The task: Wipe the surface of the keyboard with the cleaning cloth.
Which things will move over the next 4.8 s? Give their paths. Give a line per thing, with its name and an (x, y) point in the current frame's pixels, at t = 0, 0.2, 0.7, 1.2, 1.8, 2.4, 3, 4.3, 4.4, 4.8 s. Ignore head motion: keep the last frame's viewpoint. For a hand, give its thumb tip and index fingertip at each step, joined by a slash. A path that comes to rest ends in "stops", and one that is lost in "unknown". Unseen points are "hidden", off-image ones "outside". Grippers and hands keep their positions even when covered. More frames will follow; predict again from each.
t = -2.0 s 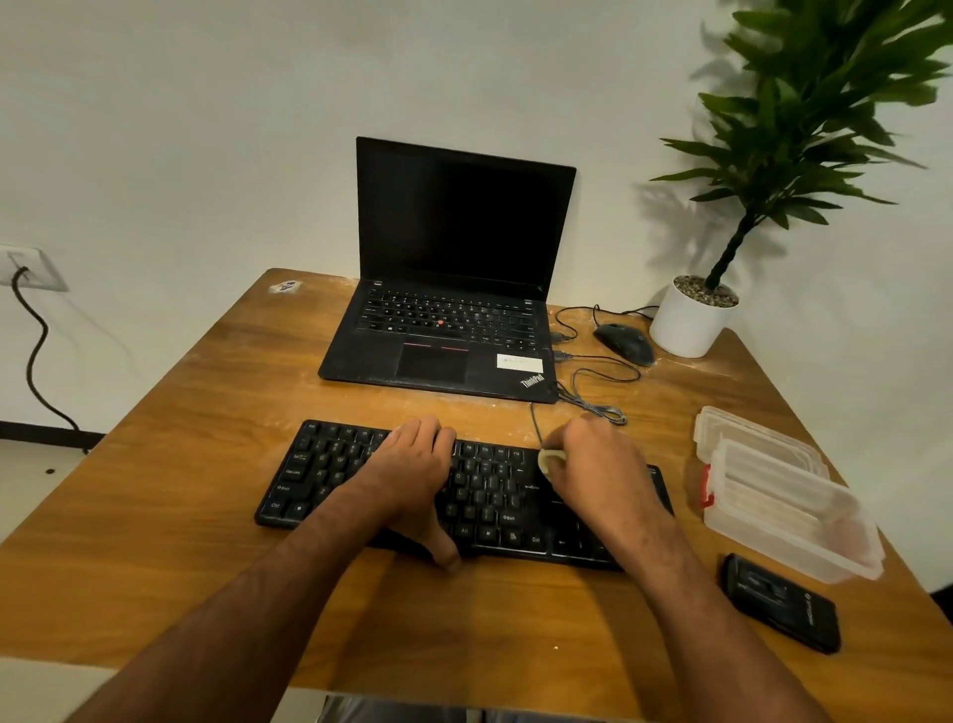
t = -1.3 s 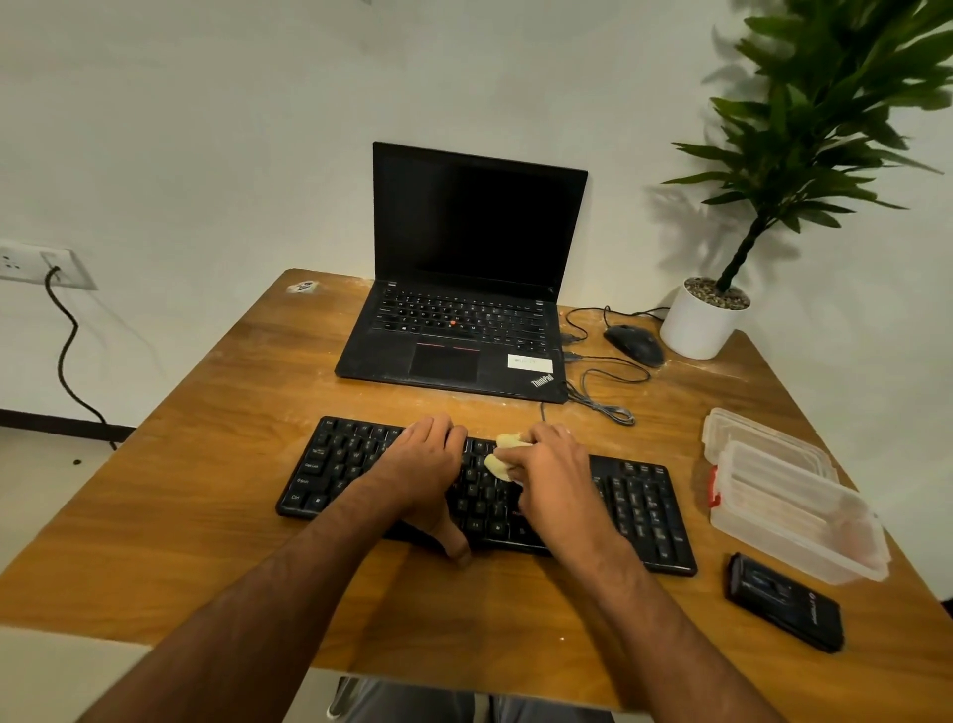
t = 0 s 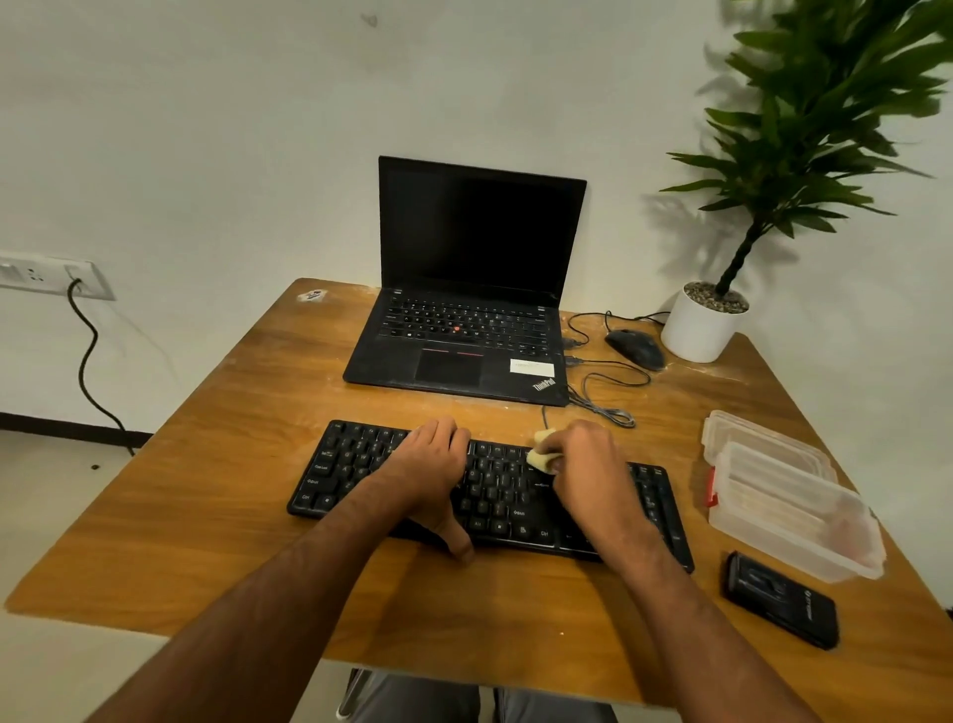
black keyboard: (488, 493) (491, 494) (485, 492) (481, 491) (486, 491) (486, 491) (484, 493) (486, 493) (484, 492) (446, 479)
yellow cleaning cloth: (542, 453) (599, 459) (576, 455) (586, 457) (559, 470) (553, 494) (565, 517) (624, 553) (610, 545) (562, 531)
left hand: (469, 551)/(466, 434) (470, 554)/(467, 435) (518, 553)/(513, 444) (518, 555)/(512, 444) (515, 550)/(512, 443) (516, 551)/(514, 444) (517, 548)/(516, 448) (516, 556)/(512, 446) (515, 554)/(513, 446) (546, 551)/(539, 444)
right hand: (554, 460)/(536, 443) (612, 464)/(598, 447) (584, 464)/(571, 441) (595, 465)/(582, 450) (557, 470)/(554, 458) (558, 501)/(541, 478) (553, 504)/(551, 487) (616, 540)/(602, 516) (599, 534)/(589, 512) (559, 520)/(546, 493)

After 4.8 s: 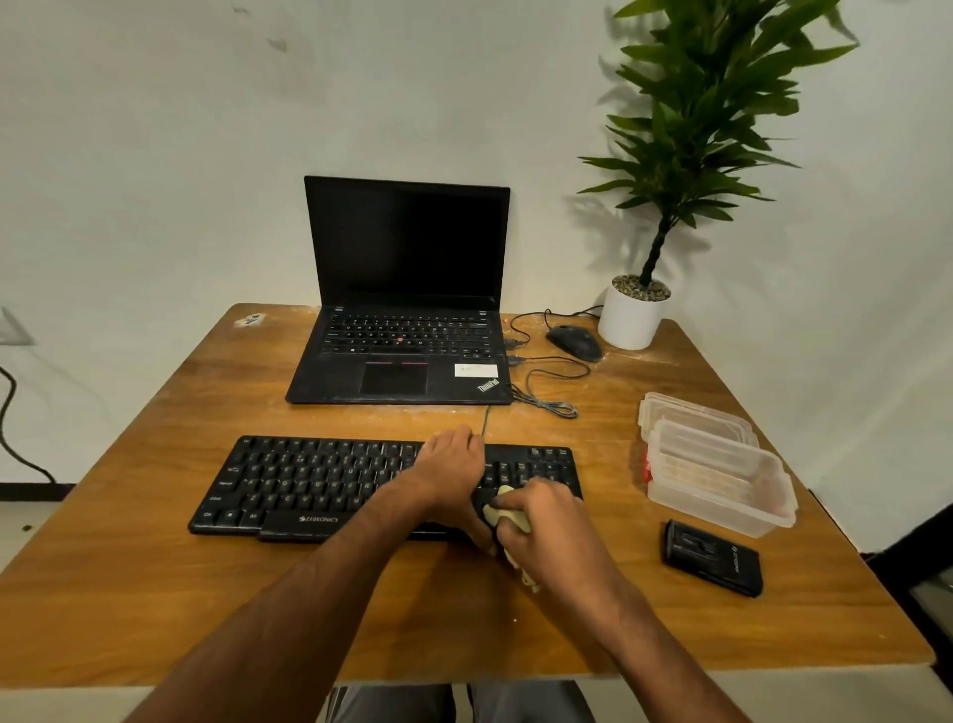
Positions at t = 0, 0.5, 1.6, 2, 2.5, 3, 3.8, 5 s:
yellow cleaning cloth: (508, 522) (525, 463) (533, 457) (536, 455) (577, 471) (573, 470) (519, 463) (550, 464)
right hand: (503, 511)/(491, 488) (523, 447)/(510, 425) (507, 469)/(499, 450) (512, 434)/(509, 418) (585, 454)/(580, 445) (585, 469)/(574, 465) (532, 465)/(513, 433) (561, 491)/(549, 458)

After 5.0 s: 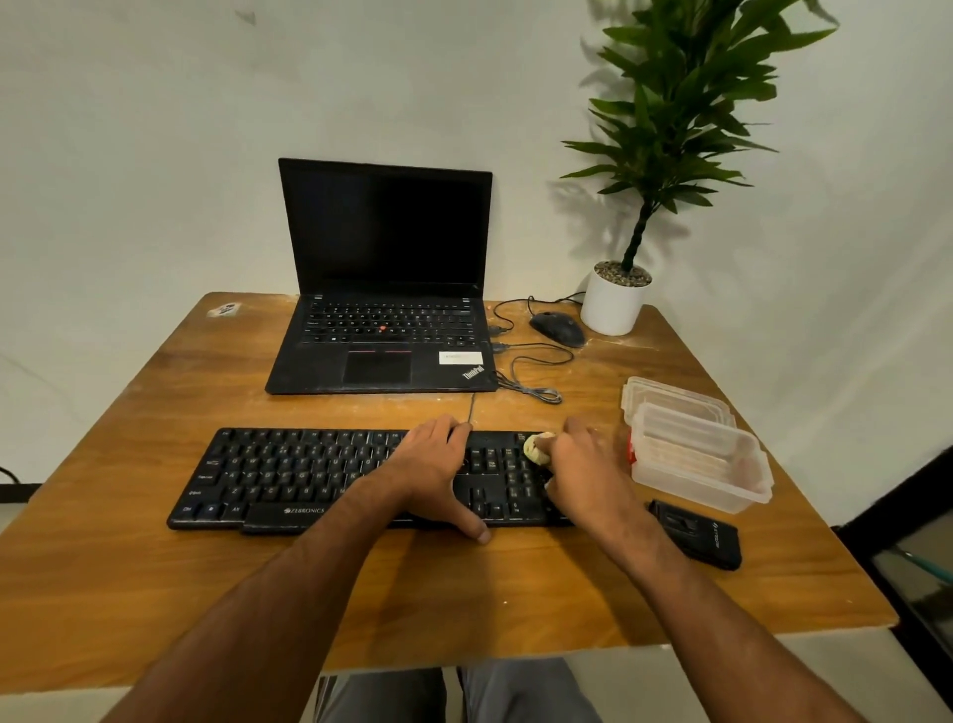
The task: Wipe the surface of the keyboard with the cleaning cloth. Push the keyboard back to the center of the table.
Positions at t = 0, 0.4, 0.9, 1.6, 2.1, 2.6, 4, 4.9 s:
black keyboard: (380, 479) (378, 478) (374, 479) (378, 478) (380, 477) (379, 480) (393, 445) (394, 425)
yellow cleaning cloth: (538, 449) (551, 498) (517, 458) (507, 455) (609, 513) (600, 510) (654, 544) (654, 544)
left hand: (489, 534)/(471, 421) (491, 533)/(474, 420) (488, 534)/(475, 422) (489, 533)/(473, 420) (488, 534)/(473, 421) (491, 532)/(469, 418) (253, 426)/(245, 436) (273, 415)/(255, 425)
right hand: (549, 475)/(537, 442) (542, 531)/(549, 498) (521, 481)/(517, 441) (510, 479)/(499, 451) (615, 530)/(611, 501) (582, 516)/(587, 488) (529, 431)/(548, 420) (518, 417)/(540, 406)

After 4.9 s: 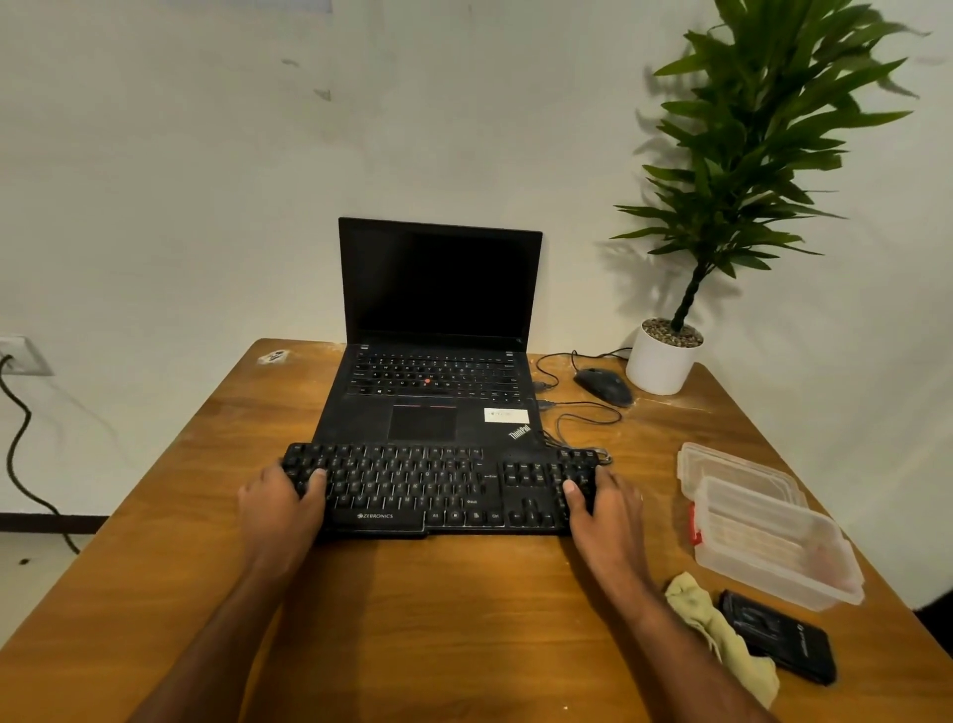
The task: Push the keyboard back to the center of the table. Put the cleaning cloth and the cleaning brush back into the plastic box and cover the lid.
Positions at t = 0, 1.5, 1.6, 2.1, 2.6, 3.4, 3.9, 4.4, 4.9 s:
yellow cleaning cloth: (722, 638) (685, 616) (686, 618) (714, 624) (752, 607) (764, 554) (782, 539) (830, 517) (799, 554)
left hand: (318, 471)/(299, 481) (650, 584)/(648, 523) (652, 601)/(664, 543) (685, 579)/(697, 579) (734, 536)/(726, 543) (730, 477)/(716, 456) (727, 533)/(728, 471) (747, 504)/(767, 492) (726, 519)/(744, 519)
right hand: (568, 485)/(590, 472) (699, 638)/(710, 593) (695, 645)/(706, 600) (726, 627)/(735, 586) (776, 573)/(776, 551) (773, 567)/(787, 509) (778, 542)/(798, 498) (851, 543)/(843, 519) (810, 560)/(789, 542)

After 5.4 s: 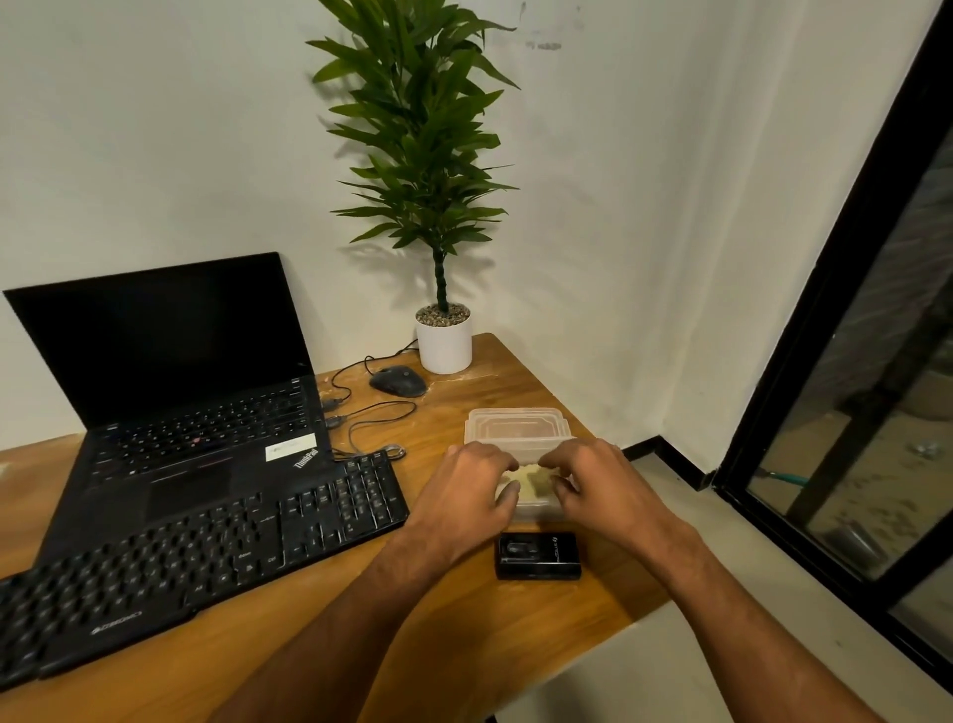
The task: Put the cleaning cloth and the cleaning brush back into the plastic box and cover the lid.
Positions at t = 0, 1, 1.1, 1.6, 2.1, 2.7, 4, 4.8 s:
yellow cleaning cloth: (532, 483) (518, 464) (518, 464) (518, 464) (518, 464) (518, 464) hidden hidden
black cleaning brush case: (538, 555) (550, 507) (551, 483) (535, 472) stops
clear plastic lid: (517, 426) (517, 426) (517, 426) (517, 426) (517, 426) (518, 421) (532, 465) (530, 464)
left hand: (520, 477)/(520, 459) (537, 520)/(534, 470) (536, 494)/(533, 447) (515, 486)/(520, 463) (509, 435)/(502, 415) (468, 426)/(472, 427) (474, 475)/(468, 450) (556, 475)/(531, 427)
right hand: (550, 485)/(535, 464) (568, 524)/(555, 491) (569, 504)/(555, 463) (550, 490)/(541, 462) (562, 415)/(563, 403) (567, 418)/(565, 415) (584, 468)/(585, 445) (587, 470)/(592, 464)

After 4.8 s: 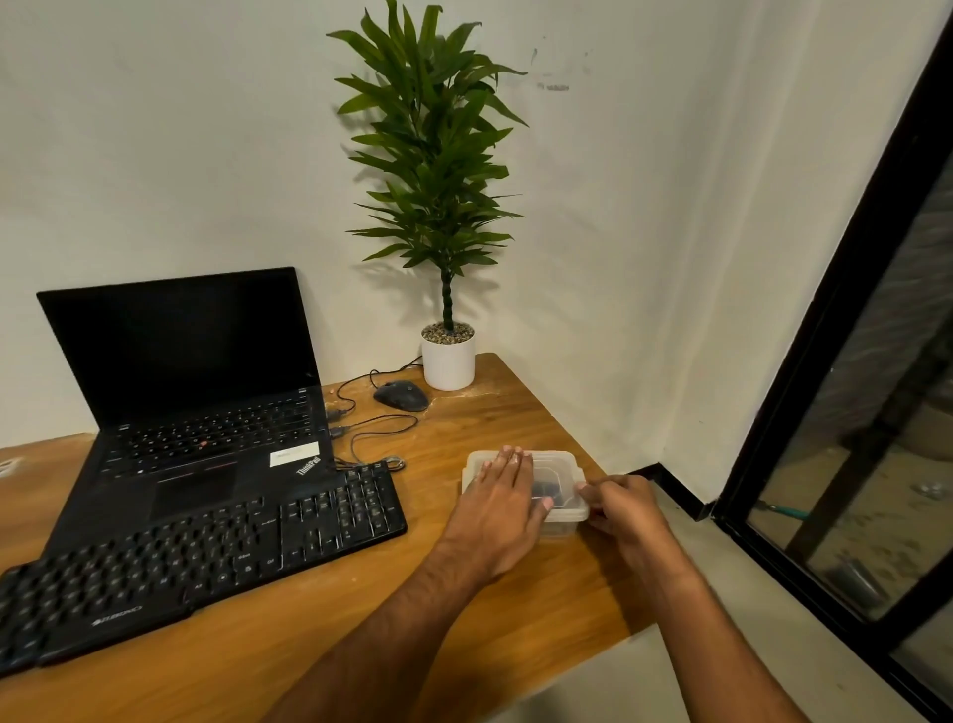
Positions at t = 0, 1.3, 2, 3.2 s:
black cleaning brush case: (546, 487) (546, 487) (546, 487) (466, 388)
clear plastic box: (548, 519) (548, 519) (548, 519) (466, 404)
clear plastic lid: (526, 482) (517, 482) (519, 481) (472, 392)
left hand: (550, 493)/(528, 445) (472, 474)/(473, 478) (479, 480)/(466, 471) (454, 395)/(434, 390)
right hand: (582, 490)/(586, 484) (523, 487)/(527, 456) (521, 488)/(526, 457) (492, 393)/(506, 379)

